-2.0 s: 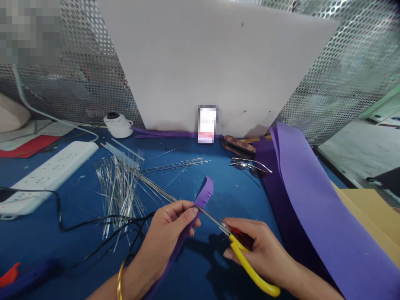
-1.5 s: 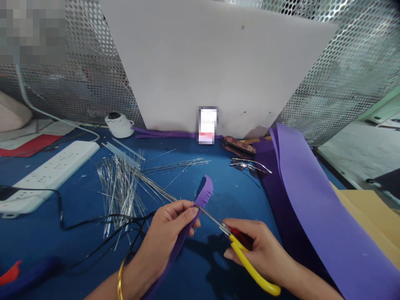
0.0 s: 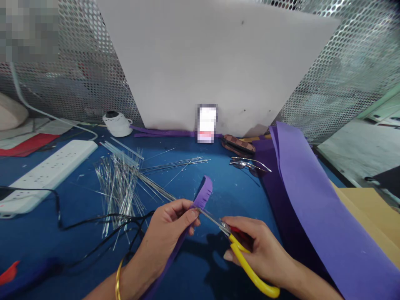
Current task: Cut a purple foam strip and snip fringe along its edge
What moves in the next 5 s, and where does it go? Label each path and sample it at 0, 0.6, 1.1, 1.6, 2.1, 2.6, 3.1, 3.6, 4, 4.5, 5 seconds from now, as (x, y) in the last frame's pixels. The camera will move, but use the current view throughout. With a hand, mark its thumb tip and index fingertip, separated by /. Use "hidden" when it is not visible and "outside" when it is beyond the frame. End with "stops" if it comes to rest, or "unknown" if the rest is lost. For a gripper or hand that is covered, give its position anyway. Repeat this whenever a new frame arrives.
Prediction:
left hand: (203, 210)/(200, 213) (201, 207)/(199, 213) (199, 205)/(199, 214) (198, 205)/(198, 214) (197, 204)/(198, 213) (202, 208)/(199, 213) (203, 207)/(201, 213) (202, 208)/(200, 213) stops
right hand: (224, 256)/(223, 239) (224, 252)/(223, 240) (224, 251)/(227, 243) (223, 252)/(223, 244) (222, 251)/(221, 240) (226, 255)/(218, 229) (223, 255)/(223, 242) (222, 253)/(223, 241) (222, 250)/(223, 242) (222, 254)/(227, 249) (222, 254)/(225, 247)

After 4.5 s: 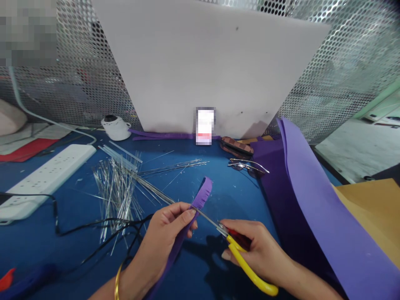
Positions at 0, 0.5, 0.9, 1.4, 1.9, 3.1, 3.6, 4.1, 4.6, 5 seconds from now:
right hand: (220, 257)/(226, 251) (221, 257)/(224, 249) (222, 257)/(225, 251) (221, 258)/(228, 253) (222, 256)/(228, 250) (222, 251)/(223, 243) (220, 251)/(222, 243) (222, 252)/(220, 240) (223, 259)/(215, 230) (223, 259)/(216, 234)

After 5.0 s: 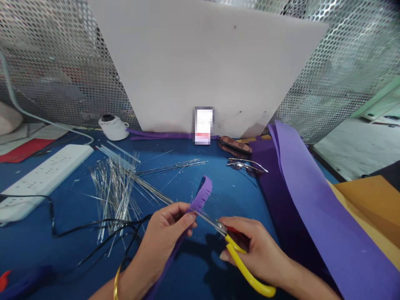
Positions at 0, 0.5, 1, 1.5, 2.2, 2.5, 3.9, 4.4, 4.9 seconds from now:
right hand: (221, 258)/(215, 234) (220, 254)/(215, 234) (220, 254)/(219, 241) (220, 256)/(220, 244) (223, 256)/(231, 251) (220, 256)/(231, 251) (220, 256)/(214, 233) stops

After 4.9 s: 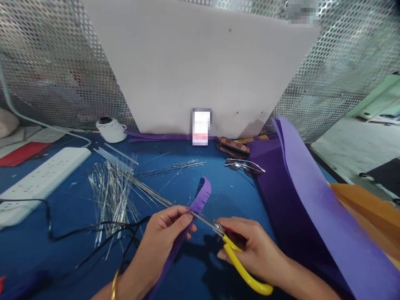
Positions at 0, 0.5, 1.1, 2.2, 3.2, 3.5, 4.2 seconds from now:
right hand: (219, 256)/(214, 236) (218, 257)/(213, 238) (217, 259)/(222, 252) (220, 259)/(215, 238) (218, 255)/(215, 238) (217, 255)/(217, 242) (218, 261)/(224, 251)

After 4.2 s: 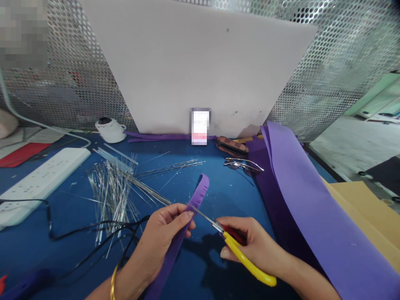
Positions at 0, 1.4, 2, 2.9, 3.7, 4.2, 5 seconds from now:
right hand: (217, 258)/(223, 249) (216, 254)/(215, 238) (217, 255)/(216, 241) (218, 257)/(213, 234) (217, 254)/(215, 237) (218, 253)/(215, 236) (219, 258)/(229, 252)

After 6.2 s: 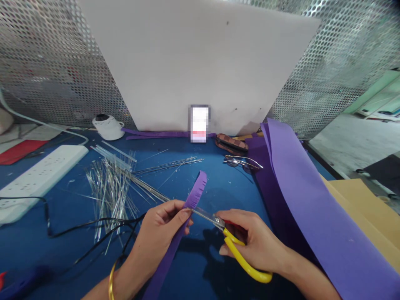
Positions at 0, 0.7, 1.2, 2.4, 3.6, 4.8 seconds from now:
right hand: (219, 252)/(213, 228) (218, 252)/(216, 234) (216, 248)/(218, 237) (221, 250)/(212, 237) (217, 249)/(215, 234) (219, 252)/(223, 245)

